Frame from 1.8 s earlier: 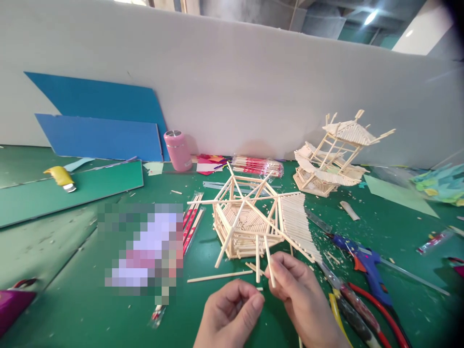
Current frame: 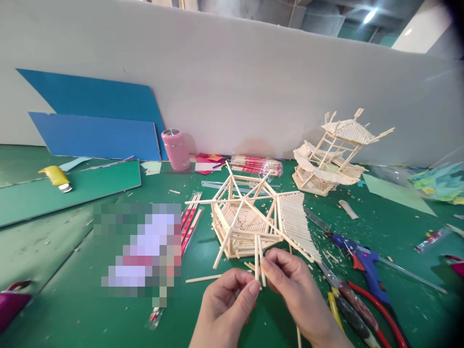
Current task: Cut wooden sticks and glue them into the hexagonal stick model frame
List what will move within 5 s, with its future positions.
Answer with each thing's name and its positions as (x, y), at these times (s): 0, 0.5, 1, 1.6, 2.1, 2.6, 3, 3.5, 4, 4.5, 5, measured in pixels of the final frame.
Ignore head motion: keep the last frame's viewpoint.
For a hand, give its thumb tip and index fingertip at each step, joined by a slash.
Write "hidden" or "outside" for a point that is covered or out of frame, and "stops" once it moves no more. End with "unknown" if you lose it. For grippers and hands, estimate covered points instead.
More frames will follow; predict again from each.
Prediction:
right hand: (261, 260)/(268, 282) (260, 260)/(267, 283) (260, 258)/(267, 283) (262, 260)/(265, 283) (259, 258)/(263, 279) (272, 260)/(270, 277) (272, 251)/(259, 223) (267, 248)/(254, 229) (263, 243)/(254, 231) stops

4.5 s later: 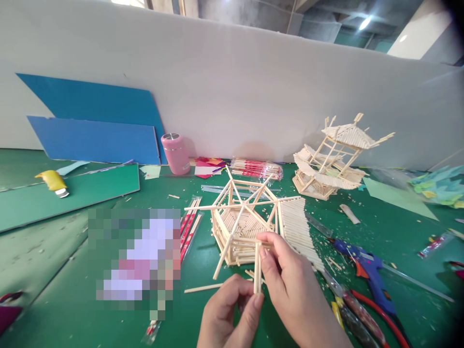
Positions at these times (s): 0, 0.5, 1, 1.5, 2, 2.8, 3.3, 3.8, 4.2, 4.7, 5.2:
left hand: (259, 298)/(263, 304) (259, 298)/(263, 304) (260, 298)/(263, 306) (263, 295)/(266, 305) (265, 290)/(268, 305) (264, 291)/(265, 306) (265, 293)/(267, 302) (266, 293)/(268, 301) (267, 293)/(271, 298) (264, 287)/(266, 307) (261, 286)/(262, 309)
right hand: (265, 250)/(255, 241) (264, 250)/(256, 241) (264, 250)/(256, 239) (266, 250)/(256, 240) (265, 249)/(256, 239) (267, 250)/(259, 234) (272, 302)/(268, 284) (271, 296)/(264, 289) (270, 295)/(263, 286) (270, 296)/(262, 285) (273, 294)/(266, 283)

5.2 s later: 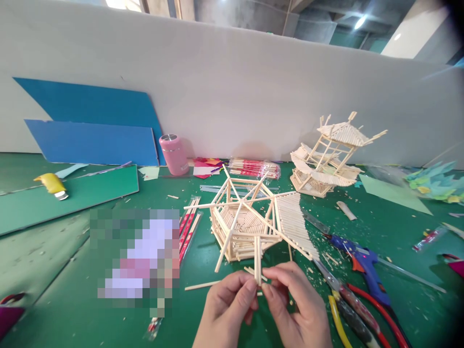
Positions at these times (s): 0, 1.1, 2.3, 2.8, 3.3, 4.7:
short wooden stick: (260, 262) (257, 260) (255, 260) (257, 260) (256, 259) (289, 284)
scissors with red and yellow handles: (345, 298) (345, 298) (345, 298) (345, 298) (343, 295) (377, 317)
left hand: (258, 280)/(260, 302) (240, 292)/(251, 278) (250, 282)/(259, 281) (269, 270)/(276, 278) (270, 273)/(276, 288) (297, 293)/(310, 302)
right hand: (270, 287)/(263, 277) (262, 265)/(254, 285) (285, 283)/(269, 284) unknown

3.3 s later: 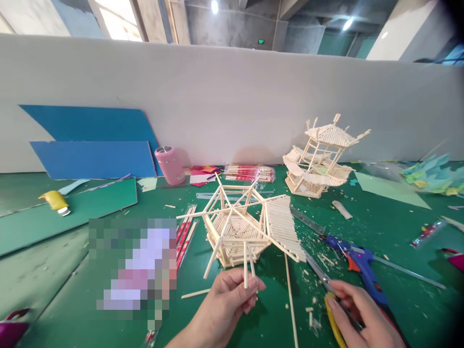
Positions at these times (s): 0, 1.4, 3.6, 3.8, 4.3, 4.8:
short wooden stick: (246, 265) (279, 287) (284, 279) (284, 278) (289, 285) (290, 283)
scissors with red and yellow handles: (338, 297) (368, 318) (326, 334) (326, 335) (325, 335) (323, 332)
left hand: (259, 278)/(265, 292) (286, 296)/(299, 305) (290, 285)/(296, 290) (290, 285)/(295, 288) (296, 287)/(302, 299) (296, 286)/(303, 298)
right hand: (332, 302)/(332, 288) (322, 302)/(317, 296) outside/(330, 321) outside/(331, 318) outside/(327, 328) (305, 338)/(322, 321)

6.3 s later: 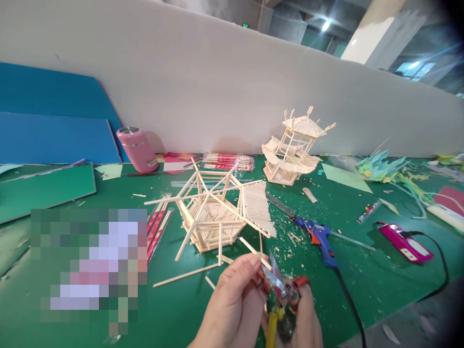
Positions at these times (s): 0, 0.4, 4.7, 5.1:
short wooden stick: (256, 253) (256, 253) (264, 254) (265, 261)
scissors with red and yellow handles: (285, 293) (284, 293) (288, 301) (301, 296)
left hand: (260, 258)/(265, 263) (261, 257)/(266, 262) (278, 256)/(284, 262) (278, 264)/(290, 268)

